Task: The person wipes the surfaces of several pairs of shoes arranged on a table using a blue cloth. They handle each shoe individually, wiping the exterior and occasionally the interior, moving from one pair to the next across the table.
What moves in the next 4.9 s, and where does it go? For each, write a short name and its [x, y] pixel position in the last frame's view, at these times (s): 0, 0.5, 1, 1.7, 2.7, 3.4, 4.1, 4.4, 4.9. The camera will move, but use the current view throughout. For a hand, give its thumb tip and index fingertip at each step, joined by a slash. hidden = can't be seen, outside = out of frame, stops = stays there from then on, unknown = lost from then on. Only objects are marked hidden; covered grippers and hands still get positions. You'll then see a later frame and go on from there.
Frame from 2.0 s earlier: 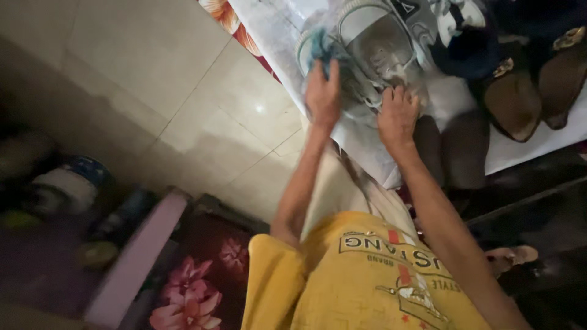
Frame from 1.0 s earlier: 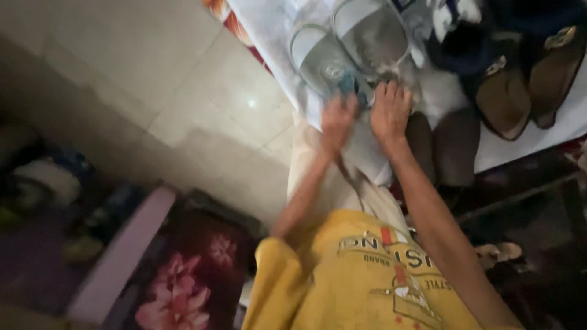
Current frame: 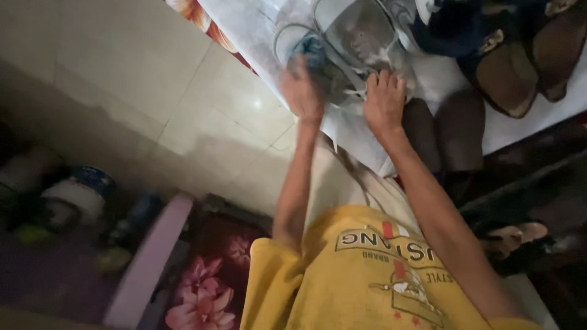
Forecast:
blue cloth: [312, 53] [369, 47] [361, 23] [379, 59] [339, 70] [344, 78] [410, 108] [399, 89] [444, 80]
dark brown slip-on shoe: [460, 138] [460, 138] [460, 138] [460, 138] [460, 138] [460, 138] [460, 138] [404, 90] [408, 98]
left hand: [313, 82]/[312, 66] [355, 61]/[360, 35] [348, 58]/[359, 34] [367, 86]/[385, 72] [320, 77]/[340, 63] [308, 102]/[320, 89] [382, 134]/[403, 117] [377, 102]/[403, 83] [428, 98]/[443, 98]
right hand: [373, 90]/[374, 86] [371, 95]/[374, 80] [358, 114]/[362, 93] [341, 107]/[356, 88] [352, 107]/[362, 91] [355, 109]/[362, 96] [407, 150]/[439, 139] [378, 122]/[386, 114] [392, 120]/[395, 111]

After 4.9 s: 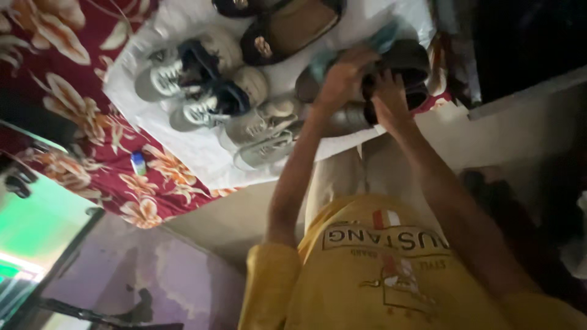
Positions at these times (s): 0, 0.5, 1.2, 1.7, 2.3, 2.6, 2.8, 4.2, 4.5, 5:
blue cloth: [353, 53] [355, 54] [387, 48] [372, 49] [320, 83] [321, 117] [313, 70] [325, 70] [316, 67] [314, 69]
dark brown slip-on shoe: [367, 73] [383, 75] [376, 86] [365, 77] [346, 71] [344, 69] [350, 86] [343, 85] [348, 86] [346, 81]
left hand: [360, 75]/[370, 60] [340, 77]/[360, 62] [382, 76]/[402, 60] [352, 72]/[364, 55] [337, 98]/[327, 82] [335, 124]/[324, 111] [329, 87]/[323, 71] [341, 94]/[333, 79] [337, 65]/[333, 52] [339, 64]/[330, 49]
right hand: [372, 101]/[369, 91] [375, 117]/[367, 98] [375, 122]/[366, 99] [373, 114]/[370, 97] [379, 90]/[373, 76] [381, 80]/[384, 74] [380, 86]/[376, 77] [377, 85]/[372, 71] [381, 84]/[375, 71] [386, 82]/[382, 72]

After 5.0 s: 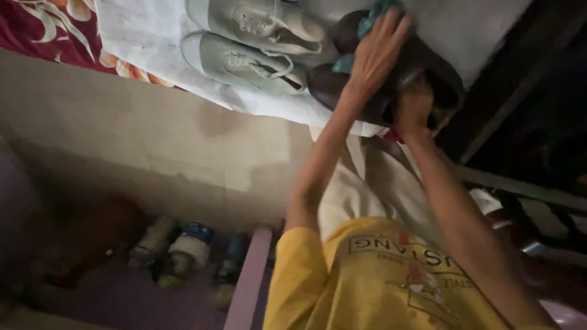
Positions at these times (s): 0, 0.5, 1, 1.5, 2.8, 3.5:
blue cloth: [369, 27] [335, 77] [349, 66] [356, 62] hidden [427, 32]
dark brown slip-on shoe: [402, 60] [395, 59] [401, 58] [402, 56] [421, 72] [419, 67]
left hand: [392, 43]/[402, 21] [353, 88]/[358, 71] [357, 85]/[365, 69] [357, 89]/[368, 69] [390, 20]/[385, 11] [403, 44]/[404, 27]
right hand: [400, 93]/[404, 83] [403, 86]/[405, 80] [403, 85]/[404, 78] [404, 89]/[407, 80] [479, 59]/[467, 78] [483, 53]/[473, 79]

